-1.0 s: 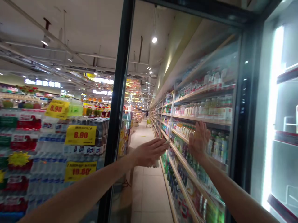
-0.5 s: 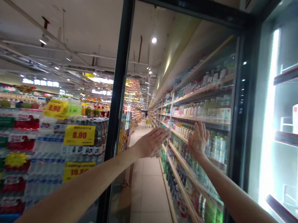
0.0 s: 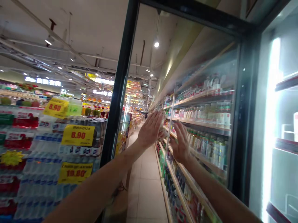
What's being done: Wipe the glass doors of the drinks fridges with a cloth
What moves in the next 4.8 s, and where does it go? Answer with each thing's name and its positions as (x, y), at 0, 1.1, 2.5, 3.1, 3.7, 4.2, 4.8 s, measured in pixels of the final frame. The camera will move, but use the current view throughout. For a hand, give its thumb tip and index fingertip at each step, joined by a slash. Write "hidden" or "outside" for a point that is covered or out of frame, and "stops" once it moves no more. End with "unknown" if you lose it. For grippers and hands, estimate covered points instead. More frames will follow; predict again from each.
crumpled pale cloth: (160, 126) (179, 129) (185, 154) (189, 157) (186, 174) (166, 170) (163, 174)
black-framed glass fridge door: (179, 142) (172, 143) (171, 142) (171, 142) (171, 140) stops
left hand: (161, 129)/(163, 114) (150, 133)/(149, 118) (155, 149)/(155, 136) (158, 165)/(161, 154) (157, 164)/(160, 152) (157, 165)/(160, 152) (155, 174)/(158, 162)
right hand: (174, 137)/(177, 124) (176, 137)/(177, 126) (182, 161)/(184, 150) (187, 166)/(187, 155) (184, 181)/(184, 171) (167, 183)/(165, 173) (164, 187)/(161, 177)

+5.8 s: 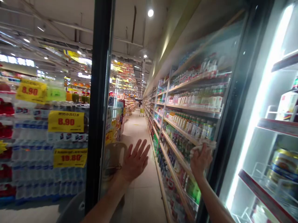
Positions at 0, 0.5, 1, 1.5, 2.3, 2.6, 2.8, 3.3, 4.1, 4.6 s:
crumpled pale cloth: (203, 149) (201, 146) (193, 140) (186, 135) (195, 144) (154, 153) (181, 155) (158, 166) (199, 157) (169, 193)
black-framed glass fridge door: (167, 124) (166, 125) (166, 123) (163, 124) (163, 124) (159, 125) (158, 124) (157, 124) (156, 123) (153, 123)
left hand: (147, 156)/(151, 145) (147, 156)/(150, 146) (146, 156)/(150, 146) (145, 155)/(150, 144) (143, 140)/(143, 127) (143, 143)/(143, 130) (142, 163)/(146, 152) (141, 166)/(145, 155) (139, 168)/(144, 156) (136, 180)/(144, 168)
right hand: (196, 151)/(202, 143) (192, 146)/(198, 138) (185, 141)/(193, 132) (179, 139)/(182, 128) (189, 141)/(196, 132) (153, 157)/(154, 145) (175, 156)/(179, 146) (155, 169)/(154, 159) (194, 156)/(202, 148) (169, 173)/(177, 166)

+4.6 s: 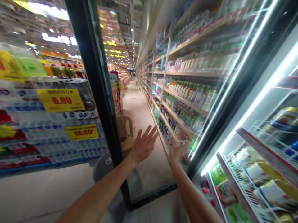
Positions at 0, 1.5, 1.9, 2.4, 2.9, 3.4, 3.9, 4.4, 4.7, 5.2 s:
crumpled pale cloth: (180, 147) (166, 137) (158, 136) (170, 131) (187, 129) (187, 130) (205, 123) (191, 124) (169, 122) (184, 112)
black-framed glass fridge door: (163, 92) (166, 93) (166, 91) (166, 90) (170, 94) (169, 96) (166, 97) (170, 94) (173, 91) (174, 94)
left hand: (153, 142)/(158, 133) (148, 133)/(154, 122) (146, 129)/(151, 120) (144, 125)/(148, 117) (143, 133)/(147, 124) (143, 131)/(147, 123) (144, 131)/(146, 123) (141, 131)/(143, 122) (140, 131)/(141, 122) (139, 131)/(141, 122)
right hand: (179, 135)/(185, 129) (163, 140)/(166, 129) (157, 141)/(157, 131) (167, 135)/(170, 125) (180, 130)/(186, 121) (181, 129)/(187, 120) (201, 125)/(206, 117) (186, 123)/(190, 114) (167, 126)/(165, 118) (178, 116)/(182, 105)

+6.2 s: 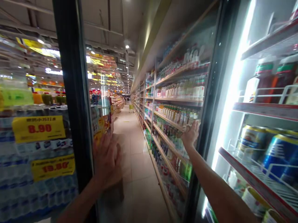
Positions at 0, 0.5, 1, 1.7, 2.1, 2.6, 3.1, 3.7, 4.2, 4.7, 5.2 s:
crumpled pale cloth: (191, 128) (195, 124) (184, 111) (197, 109) (167, 109) (143, 119) (146, 120) (152, 119) (165, 118) (146, 111) (114, 89)
black-framed glass fridge door: (149, 119) (150, 118) (151, 119) (155, 119) (154, 120) (156, 122) (157, 121) (158, 122) (154, 119) (154, 118) (157, 118)
left hand: (120, 147)/(119, 136) (125, 139)/(122, 126) (124, 137)/(121, 125) (123, 136)/(121, 124) (123, 136)/(121, 124) (123, 136)/(121, 124) (123, 136)/(121, 124) (122, 137)/(121, 126) (123, 136)/(123, 125) (146, 126)/(148, 114) (121, 92)/(121, 79)
right hand: (184, 127)/(191, 118) (190, 123)/(195, 114) (181, 113)/(184, 103) (192, 108)/(197, 97) (164, 116)/(163, 106) (146, 125)/(140, 117) (147, 126)/(142, 117) (153, 126)/(151, 116) (163, 122)/(166, 110) (147, 129)/(151, 114) (165, 120)/(172, 109)

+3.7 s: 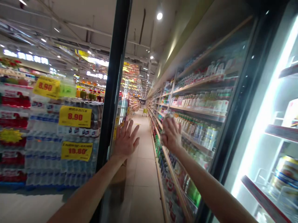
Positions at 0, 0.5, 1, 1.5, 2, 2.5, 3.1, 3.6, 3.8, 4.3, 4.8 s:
crumpled pale cloth: (168, 125) (181, 126) (164, 117) (140, 93) (146, 94) (145, 95) (157, 81) (157, 68) (175, 107) (174, 101) (186, 94)
black-framed glass fridge door: (173, 129) (170, 125) (170, 125) (172, 125) (173, 125) (172, 123) (171, 124) (170, 124) stops
left hand: (138, 137)/(139, 126) (139, 136)/(141, 126) (161, 131)/(165, 119) (145, 96)/(147, 86) (150, 105)/(153, 94) (149, 104)/(152, 94) (166, 90)/(166, 77) (167, 83)/(168, 69) (177, 118)/(181, 109) (177, 114)/(180, 103) (188, 106)/(191, 97)
right hand: (168, 132)/(167, 122) (178, 130)/(183, 119) (162, 134)/(168, 120) (181, 129)/(189, 118) (180, 131)/(186, 121) (180, 131)/(186, 121) (189, 128)/(195, 119) stops

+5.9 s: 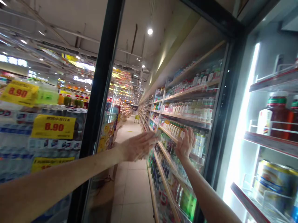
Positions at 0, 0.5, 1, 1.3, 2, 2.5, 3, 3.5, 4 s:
crumpled pale cloth: (150, 144) (145, 144) (152, 119) (162, 111) (160, 106) (187, 114) (190, 132) (197, 148) (201, 159)
left hand: (147, 146)/(155, 141) (142, 151)/(149, 144) (151, 123)/(156, 110) (153, 124)/(157, 107) (149, 127)/(147, 108) (146, 130)/(147, 114) (146, 136)/(147, 121) (145, 149)/(148, 136) (146, 148)/(148, 135)
right hand: (181, 138)/(185, 129) (180, 138)/(186, 129) (174, 136)/(179, 125) (148, 126)/(153, 110) (161, 114)/(160, 103) (181, 121)/(182, 111) (184, 136)/(188, 126) (189, 148)/(196, 140) (193, 158)/(200, 150)

